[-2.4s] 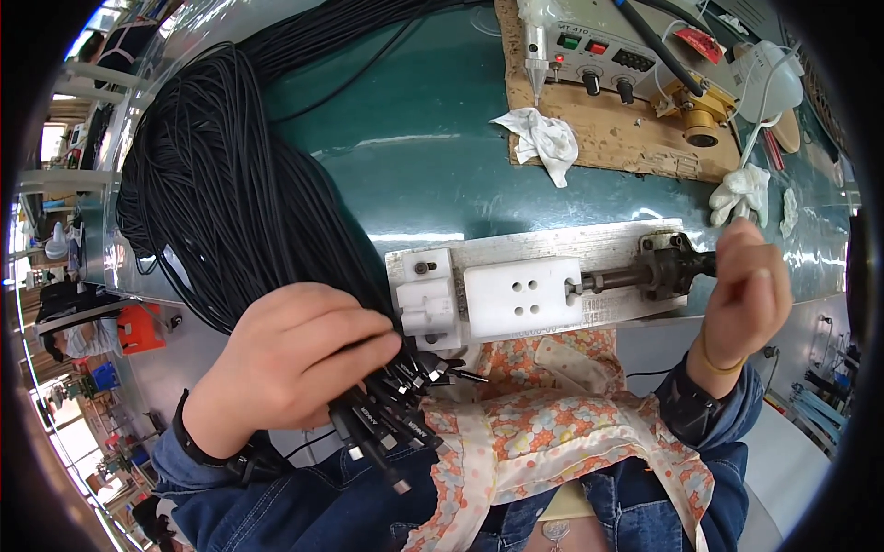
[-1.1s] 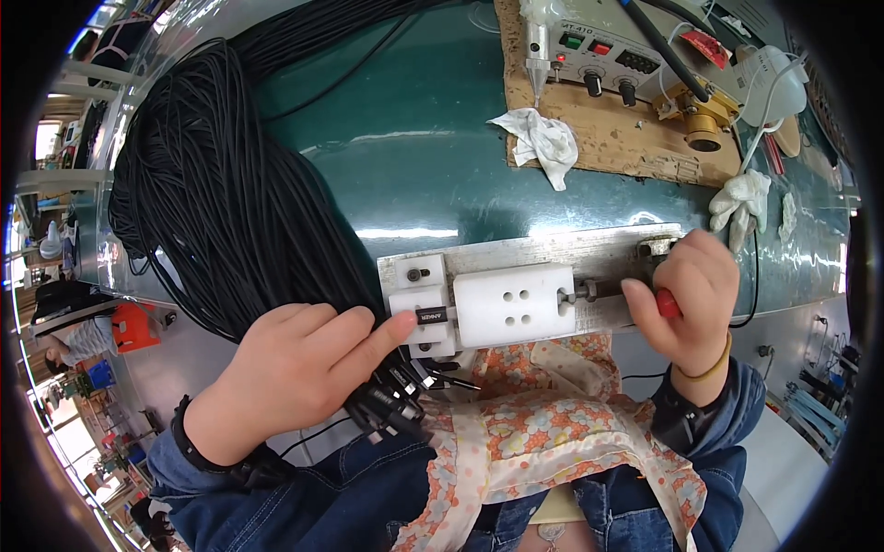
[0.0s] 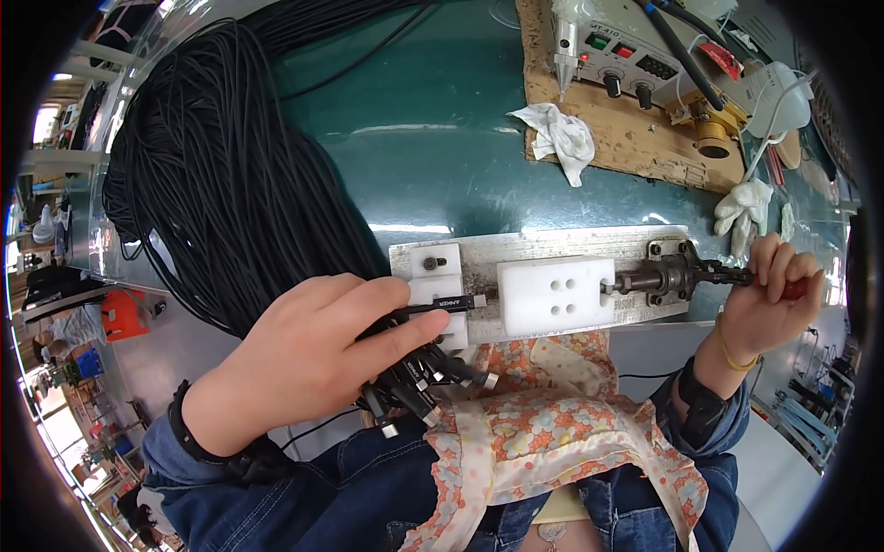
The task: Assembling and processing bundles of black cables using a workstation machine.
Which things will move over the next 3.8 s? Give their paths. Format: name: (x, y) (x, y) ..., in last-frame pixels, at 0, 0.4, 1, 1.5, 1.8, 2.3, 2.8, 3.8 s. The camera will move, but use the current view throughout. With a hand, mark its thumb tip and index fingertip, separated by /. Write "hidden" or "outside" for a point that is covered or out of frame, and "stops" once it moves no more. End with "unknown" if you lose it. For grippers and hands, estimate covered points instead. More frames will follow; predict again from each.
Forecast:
red-handled toggle press lever: (790, 288) (789, 293) (750, 286) (749, 301) (765, 291) (779, 288) (648, 351) (668, 332)
small bunch of black cables: (387, 328) (388, 329) (321, 408) (379, 333) (319, 409) (397, 317) hidden hidden
left hand: (385, 352)/(434, 318) (369, 354)/(434, 317) (373, 374)/(399, 335) (363, 358)/(398, 322) (348, 361)/(386, 323) (382, 349)/(423, 316) (340, 216)/(387, 157) outside
right hand: (817, 272)/(786, 286) (806, 277)/(777, 286) (777, 290)/(743, 286) (738, 295)/(726, 290) (765, 291)/(739, 288) (778, 286)/(756, 291) (612, 361)/(647, 343) (548, 253)/(548, 250)

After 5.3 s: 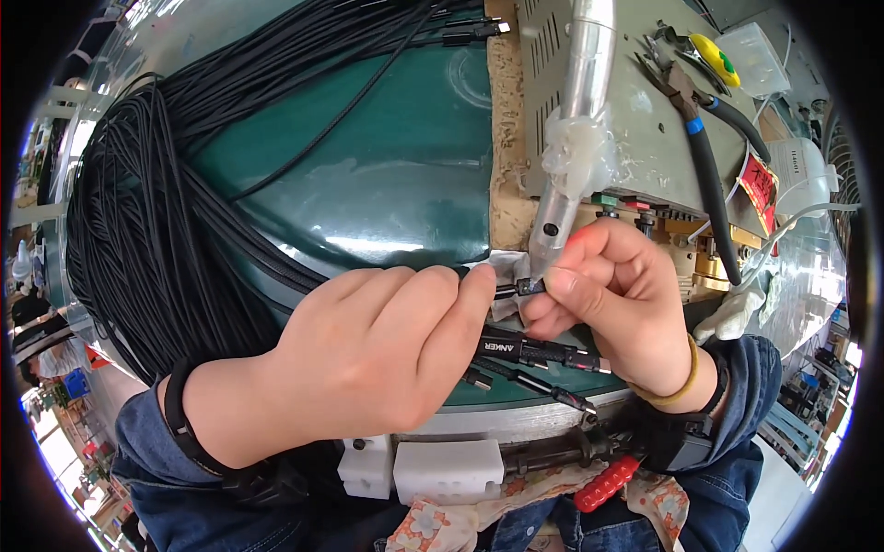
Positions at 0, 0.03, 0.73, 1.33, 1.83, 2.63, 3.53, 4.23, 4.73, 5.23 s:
small bunch of black cables: (483, 338) (483, 338) (485, 366) (483, 355) (484, 337) (484, 376) (489, 333) (484, 368) (490, 341) (486, 316)
left hand: (440, 315)/(470, 271) (436, 316)/(470, 269) (440, 346)/(479, 306) (441, 360)/(477, 308) (432, 316)/(467, 265) (465, 357)/(498, 317) (459, 317)/(483, 272) (425, 373)/(482, 332) (455, 352)/(485, 306) (442, 314)/(484, 268)
right hand: (556, 279)/(553, 267) (557, 280)/(555, 269) (554, 333)/(554, 315) (551, 369)/(554, 355) (558, 289)/(558, 276) (558, 343)/(565, 334) (560, 292)/(560, 276) (554, 350)/(554, 335) (548, 352)/(556, 344) (557, 293)/(557, 270)

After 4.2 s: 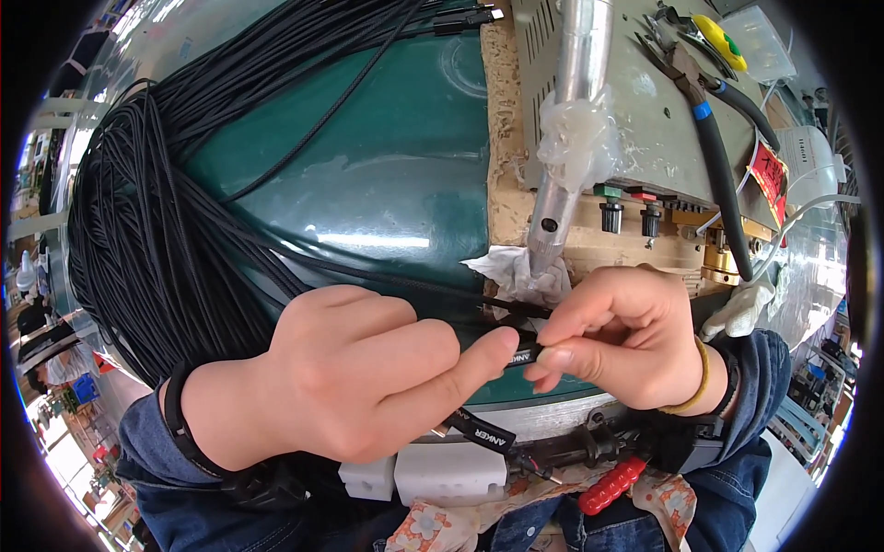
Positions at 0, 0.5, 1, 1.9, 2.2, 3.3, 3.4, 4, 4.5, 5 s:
small bunch of black cables: (477, 373) (484, 343) (479, 317) (487, 343) (487, 348) (486, 311) (487, 313) (490, 311) (491, 327) (491, 334)
left hand: (417, 376)/(474, 335) (449, 354)/(478, 306) (433, 315)/(474, 265) (448, 363)/(476, 312) (452, 377)/(486, 330) (426, 326)/(472, 277) (435, 327)/(470, 277) (411, 322)/(469, 281) (431, 370)/(470, 334) (444, 362)/(466, 327)
right hand: (552, 352)/(552, 337) (546, 354)/(555, 346) (555, 291)/(555, 265) (555, 336)/(552, 317) (547, 360)/(549, 342) (548, 294)/(546, 277) (554, 283)/(549, 268) (557, 304)/(556, 281) (550, 337)/(537, 316) (544, 350)/(534, 328)

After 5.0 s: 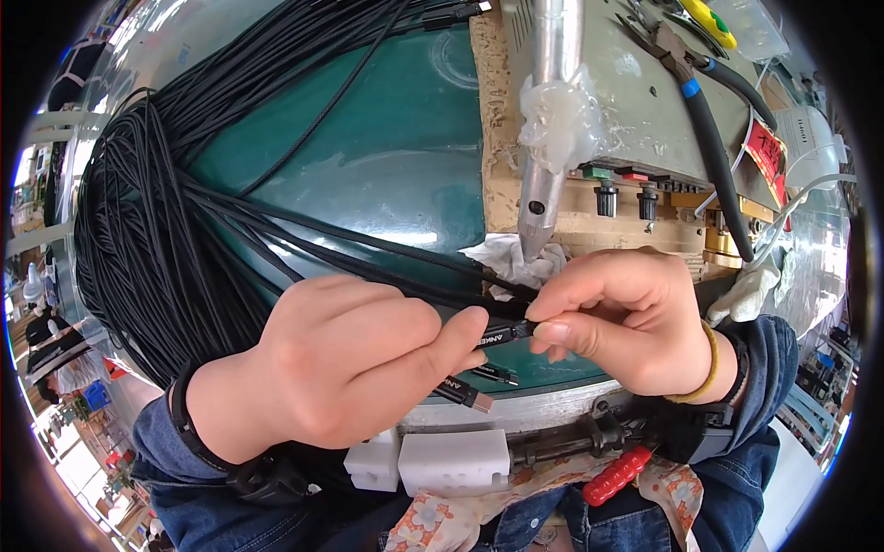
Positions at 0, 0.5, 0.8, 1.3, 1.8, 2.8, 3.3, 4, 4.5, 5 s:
red-handled toggle press lever: (617, 475) (617, 475) (617, 475) (617, 475) (617, 475) (617, 475) (617, 475) (617, 475) (617, 475) (598, 486)
small bunch of black cables: (486, 324) (486, 327) (475, 327) (470, 314) (489, 323) (484, 300) (491, 306) (512, 363) (503, 371) (449, 302)
left hand: (441, 353)/(461, 317) (438, 359)/(458, 325) (459, 360)/(475, 326) (446, 336)/(450, 311) (472, 372)/(484, 342) (453, 306)/(471, 275) (447, 334)/(472, 290) (488, 375)/(527, 353) (487, 388)/(507, 368) (407, 310)/(428, 284)
right hand: (541, 339)/(530, 317) (540, 348)/(534, 333) (535, 348)/(537, 337) (535, 364)/(544, 344) (521, 368)/(521, 348) (546, 287)/(551, 267) (553, 310)/(557, 287) (580, 386)/(576, 361) (552, 384)/(532, 368) (571, 481)/(580, 459)

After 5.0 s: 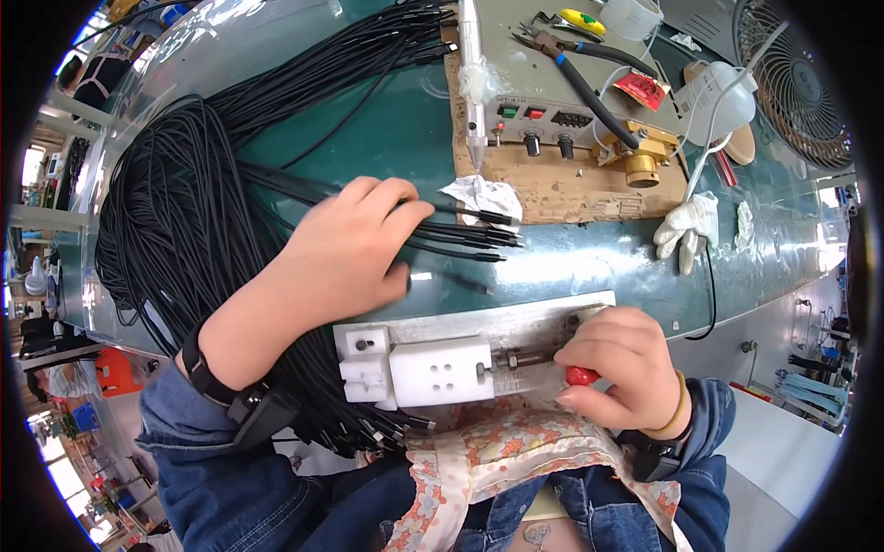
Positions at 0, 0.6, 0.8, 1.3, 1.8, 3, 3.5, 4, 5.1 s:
red-handled toggle press lever: (583, 374) (654, 327) (735, 293) (704, 324) (603, 336) (685, 329) (691, 338) (733, 312) (734, 315)
small bunch of black cables: (435, 235) (383, 382) (354, 395) (330, 429) (322, 422) (311, 437) (323, 405) (337, 403) (351, 379)
left hand: (404, 245)/(420, 217) (342, 388)/(368, 366) (327, 408)/(352, 378) (326, 417)/(355, 378) (315, 419)/(343, 381) (323, 433)/(346, 397) (317, 415)/(341, 375) (333, 417)/(359, 380) (324, 412)/(358, 382)
right hand: (559, 386)/(561, 358) (679, 310)/(648, 319) (749, 281)/(720, 299) (724, 310)/(684, 326) (606, 332)/(595, 330) (703, 321)/(663, 322) (721, 313)/(684, 326) (751, 296)/(715, 318) (754, 303)/(713, 313)

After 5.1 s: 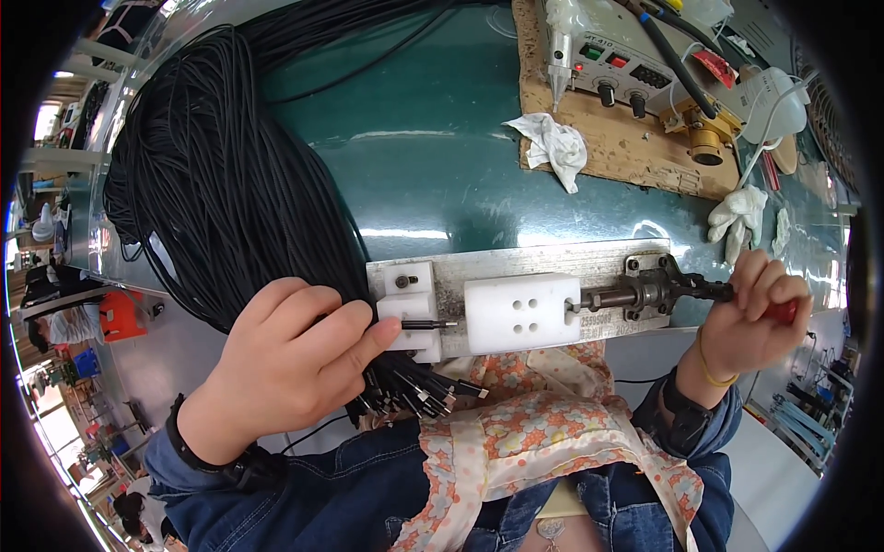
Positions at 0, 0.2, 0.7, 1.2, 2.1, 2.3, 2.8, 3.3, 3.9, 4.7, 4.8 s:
red-handled toggle press lever: (779, 310) (662, 306) (669, 303) (633, 360) (654, 350) stops
small bunch of black cables: hidden hidden hidden hidden outside outside (547, 198) (524, 197) (527, 189) (525, 206) (524, 212)
left hand: (342, 364)/(389, 331) (337, 365)/(385, 328) (337, 353)/(389, 323) (327, 237)/(352, 200) outside outside (478, 179)/(523, 130) (491, 181)/(498, 147) (487, 169)/(497, 134) (495, 194)/(513, 144) (495, 200)/(517, 149)
right hand: (799, 302)/(764, 303) (635, 302)/(644, 300) (669, 284)/(671, 299) (613, 373)/(619, 361) (544, 264)/(536, 270) (547, 258)/(541, 265) (608, 193)/(611, 157) (572, 158)/(569, 148) (578, 142)/(575, 132) (588, 175)/(581, 162) (585, 180)/(582, 163)

